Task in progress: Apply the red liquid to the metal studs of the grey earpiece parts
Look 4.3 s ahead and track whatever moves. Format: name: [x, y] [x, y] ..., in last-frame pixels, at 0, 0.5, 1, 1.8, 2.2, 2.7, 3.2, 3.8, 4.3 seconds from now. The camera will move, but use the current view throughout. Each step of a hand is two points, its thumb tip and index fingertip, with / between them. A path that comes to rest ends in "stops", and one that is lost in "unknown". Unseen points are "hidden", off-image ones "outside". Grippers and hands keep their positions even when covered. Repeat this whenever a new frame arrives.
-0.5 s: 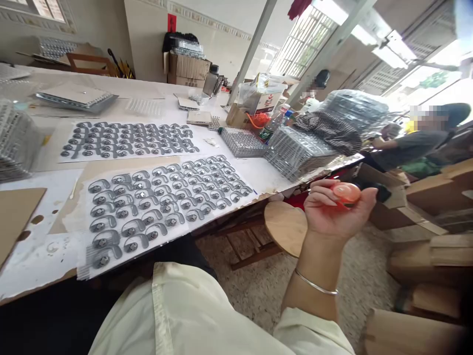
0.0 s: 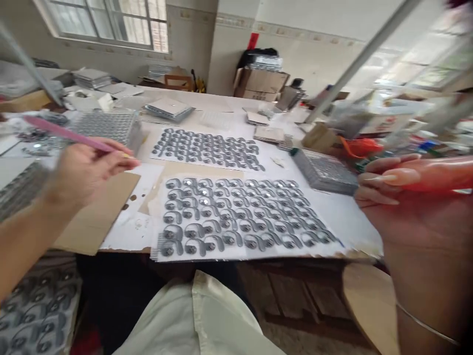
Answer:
red liquid squeeze bottle: [377, 235] [252, 182] [185, 153] [181, 166] stops
pink-handled pick tool: [80, 139] [155, 179] [158, 205] [164, 212] stops
left hand: [124, 155]/[127, 153] [167, 174]/[170, 172] [168, 188]/[171, 188] [171, 194]/[173, 193] stops

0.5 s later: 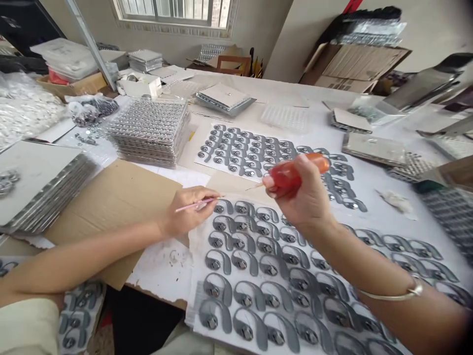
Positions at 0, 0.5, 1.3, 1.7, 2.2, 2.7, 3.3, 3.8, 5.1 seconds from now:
red liquid squeeze bottle: [428, 294] [251, 177] [239, 193] [235, 194] [234, 196] [234, 195] [235, 194] [237, 194] [247, 188]
pink-handled pick tool: [198, 204] [198, 245] [202, 253] stops
left hand: [216, 200]/[220, 198] [213, 219]/[216, 220] [214, 226]/[216, 223] stops

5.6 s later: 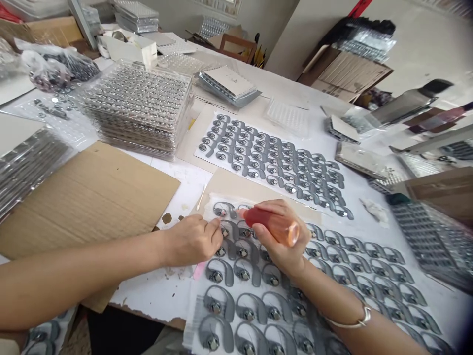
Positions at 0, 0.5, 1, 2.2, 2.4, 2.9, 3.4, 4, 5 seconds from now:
red liquid squeeze bottle: [270, 224] [262, 226] [261, 226] [261, 234] [261, 234] [260, 236] [258, 236] [256, 235] [301, 218]
pink-handled pick tool: [202, 265] [200, 267] [200, 266] [200, 260] [199, 259] [198, 245] [198, 230] [198, 223] [190, 290]
left hand: [215, 232]/[218, 230] [217, 232]/[219, 229] [216, 233]/[218, 229] [216, 230]/[215, 230] [216, 230]/[215, 229] [214, 228]/[216, 229] [211, 222]/[213, 227] [213, 219]/[214, 225] [220, 257]/[222, 255]
right hand: [251, 222]/[257, 208] [246, 223]/[250, 211] [244, 222]/[249, 212] [242, 230]/[248, 218] [242, 230]/[248, 217] [243, 232]/[247, 219] [241, 233]/[245, 220] [240, 232]/[244, 218] [300, 210]/[285, 203]

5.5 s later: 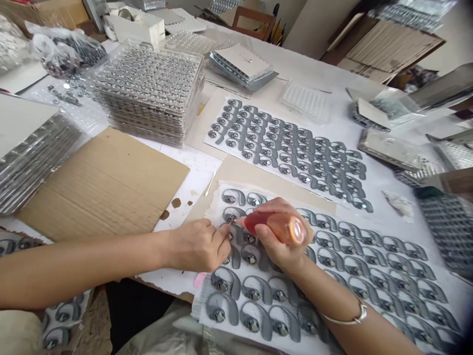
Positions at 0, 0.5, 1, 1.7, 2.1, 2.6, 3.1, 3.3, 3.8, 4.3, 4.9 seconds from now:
red liquid squeeze bottle: [274, 227] [272, 228] [273, 228] [275, 226] [278, 228] [292, 238] [284, 241] [282, 240] [280, 242] [281, 248] [277, 255]
right hand: [253, 223]/[259, 212] [248, 223]/[257, 213] [248, 224]/[257, 213] [254, 220]/[260, 212] [256, 222]/[264, 213] [268, 233]/[276, 215] [263, 236]/[271, 222] [262, 235]/[268, 221] [258, 236]/[265, 223] [259, 239]/[265, 227] [252, 246]/[261, 230]

